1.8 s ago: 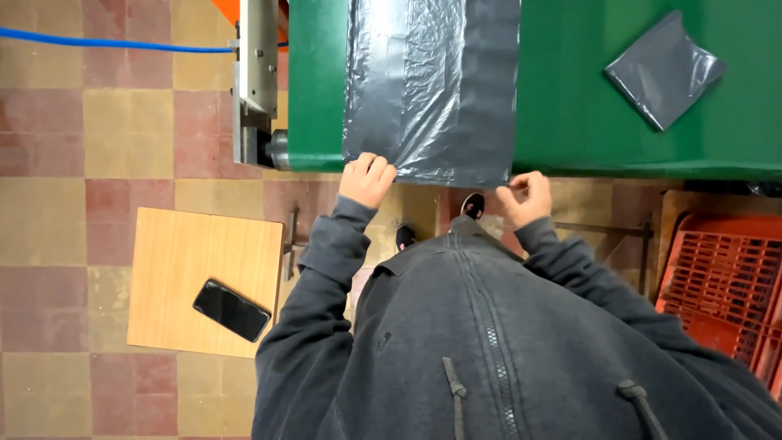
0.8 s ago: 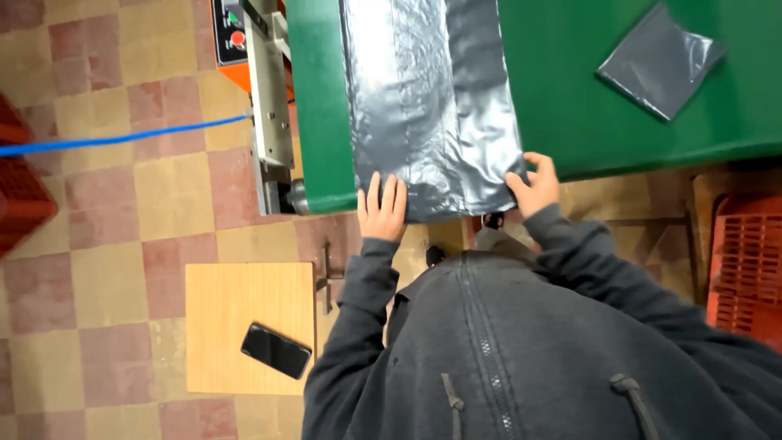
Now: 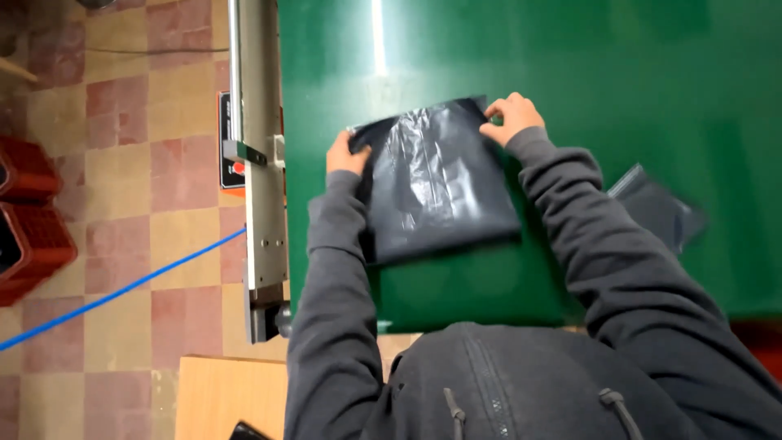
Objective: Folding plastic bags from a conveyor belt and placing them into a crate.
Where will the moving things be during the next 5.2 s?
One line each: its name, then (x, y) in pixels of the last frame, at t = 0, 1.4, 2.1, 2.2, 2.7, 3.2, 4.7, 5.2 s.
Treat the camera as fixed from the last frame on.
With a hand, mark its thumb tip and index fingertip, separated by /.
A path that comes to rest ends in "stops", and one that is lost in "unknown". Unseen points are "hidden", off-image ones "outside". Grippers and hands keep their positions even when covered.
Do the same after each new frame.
dark gray plastic bag: (434, 181) (429, 180) (470, 203) (471, 205) (605, 187) (605, 187) outside outside
dark gray plastic bag: (657, 210) (657, 210) (657, 210) (657, 210) (657, 210) (587, 176) outside hidden
left hand: (369, 148)/(356, 137) (391, 222)/(380, 197) (448, 181)/(437, 191) (455, 186)/(435, 181) (585, 161)/(571, 154) (606, 168)/(578, 150) (730, 334)/(741, 327) (618, 309)/(622, 303)
right hand: (483, 132)/(492, 119) (477, 195)/(472, 189) (492, 217)/(491, 215) (490, 216)/(490, 217) (642, 197)/(673, 194) (631, 199)/(669, 188) outside outside

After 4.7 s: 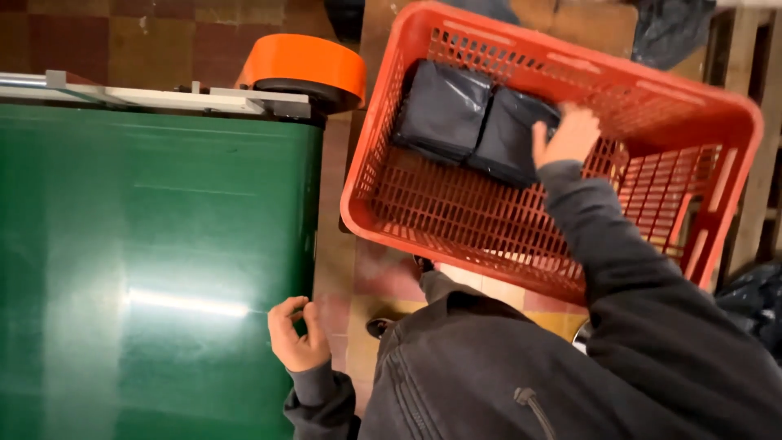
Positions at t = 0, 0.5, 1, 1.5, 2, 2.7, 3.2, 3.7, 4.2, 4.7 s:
dark gray plastic bag: (516, 132) (484, 228) hidden hidden hidden outside stops
dark gray plastic bag: hidden hidden hidden hidden outside (103, 361) outside (167, 360) (191, 344) (196, 366)
left hand: (310, 307)/(303, 300) (248, 411)/(240, 407) outside outside outside (239, 412)/(217, 403) outside (91, 420)/(92, 421) outside (120, 435)/(146, 399)
right hand: (538, 127)/(565, 105) (479, 187)/(487, 165) (225, 352)/(199, 369) (295, 271)/(304, 266) (286, 280)/(298, 269) (300, 309)/(305, 280) (322, 302)/(308, 284) (154, 280)/(145, 247) (135, 289)/(118, 276) (239, 326)/(224, 338)

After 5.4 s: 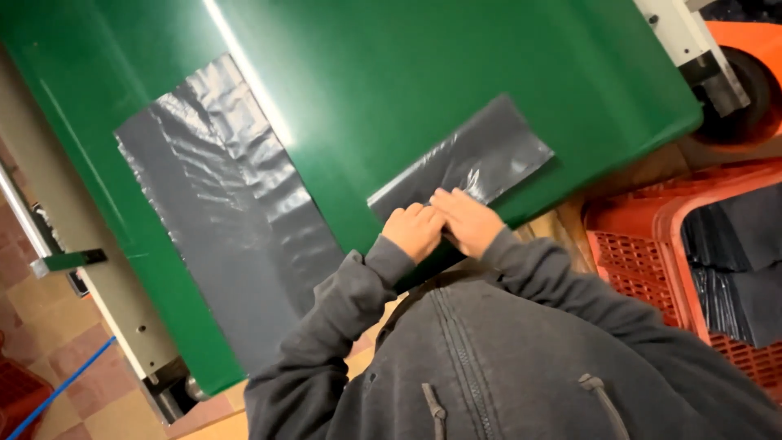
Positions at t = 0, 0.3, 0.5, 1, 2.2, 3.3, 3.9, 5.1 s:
dark gray plastic bag: (464, 165) (482, 165) (479, 174) (514, 177) (491, 105) stops
dark gray plastic bag: (230, 214) (230, 214) (230, 214) (230, 214) (276, 261) (253, 239) (244, 170) (216, 172)
left hand: (440, 228)/(435, 219) (424, 133)/(443, 180) (438, 167)/(424, 171) (449, 201)/(440, 191) (325, 332)/(321, 325) (264, 339)/(275, 332) (180, 181)/(182, 185) (170, 226)/(179, 212)
right hand: (439, 224)/(436, 208) (479, 224)/(479, 220) (502, 195)/(499, 189) (470, 202)/(465, 174) (400, 263)/(400, 262) (430, 243)/(399, 225) (267, 114)/(276, 104) (284, 147)/(269, 151)

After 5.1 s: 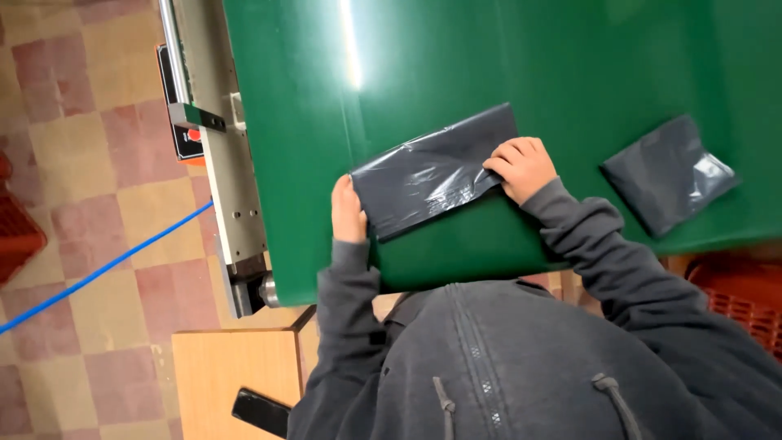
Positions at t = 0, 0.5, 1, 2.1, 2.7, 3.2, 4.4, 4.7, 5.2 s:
dark gray plastic bag: (668, 176) (668, 176) (668, 176) (632, 159) outside outside hidden hidden hidden
dark gray plastic bag: (435, 171) (459, 197) (478, 186) (658, 174) outside outside hidden hidden hidden
left hand: (330, 190)/(338, 175) (443, 247)/(432, 246) (462, 176)/(435, 171) (648, 148)/(626, 125) outside outside (515, 346)/(505, 348) (434, 357)/(426, 371) (411, 385)/(400, 402)
right hand: (505, 167)/(487, 164) (449, 260)/(442, 250) (499, 192)/(497, 191) (682, 206)/(731, 175) outside outside outside (682, 336)/(657, 350) (625, 333)/(612, 353)

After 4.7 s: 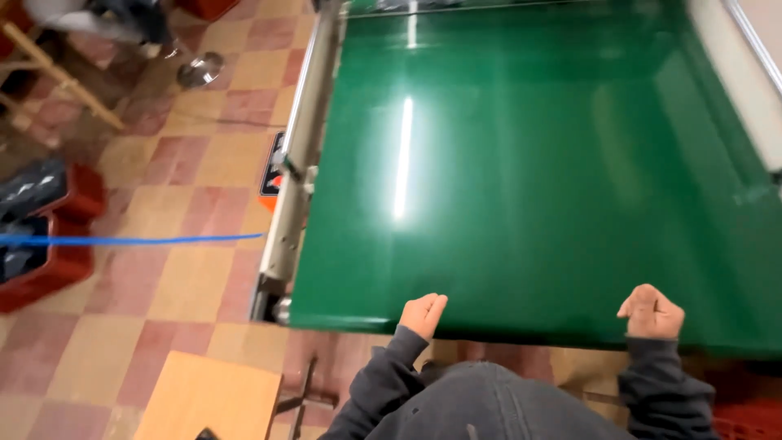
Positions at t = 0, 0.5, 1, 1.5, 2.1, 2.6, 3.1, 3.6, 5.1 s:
dark gray plastic bag: hidden hidden hidden (589, 121) (589, 121) (731, 265) (627, 233) (578, 217) (600, 249)
dark gray plastic bag: hidden hidden hidden (401, 104) (416, 185) (402, 207) stops
left hand: (441, 299)/(432, 316) (413, 342)/(401, 355) (434, 358)/(441, 356) (441, 322)/(442, 313) (469, 258)/(444, 226) (683, 361)/(691, 360) (555, 222)/(545, 227) (508, 189)/(501, 187) (584, 243)/(568, 264)
right hand: (647, 284)/(632, 308) (611, 324)/(601, 351) (636, 360)/(620, 368) (642, 337)/(642, 340) (647, 350)/(645, 358) (679, 409)/(717, 372) (674, 282)/(689, 271) (620, 190)/(633, 166) (569, 291)/(570, 279)

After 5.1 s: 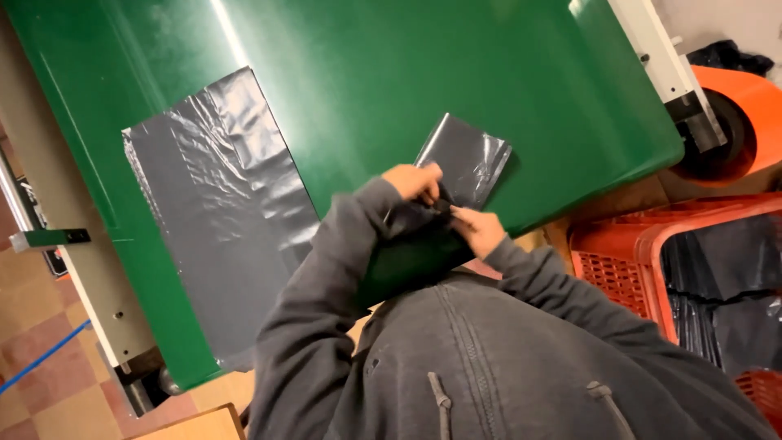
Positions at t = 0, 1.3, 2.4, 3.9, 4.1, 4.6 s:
dark gray plastic bag: (458, 171) (463, 196) stops
dark gray plastic bag: (222, 214) (222, 214) (225, 360) (222, 263) (206, 269) (249, 269)
left hand: (441, 173)/(437, 198) (202, 408)/(210, 414) outside (171, 300)/(132, 286) (198, 334)/(176, 318) (196, 258)/(232, 285)
right hand: (449, 225)/(445, 212) (412, 327)/(409, 328) (369, 416)/(385, 404) (274, 249)/(261, 253) (268, 268)/(241, 254) (270, 304)/(263, 299)

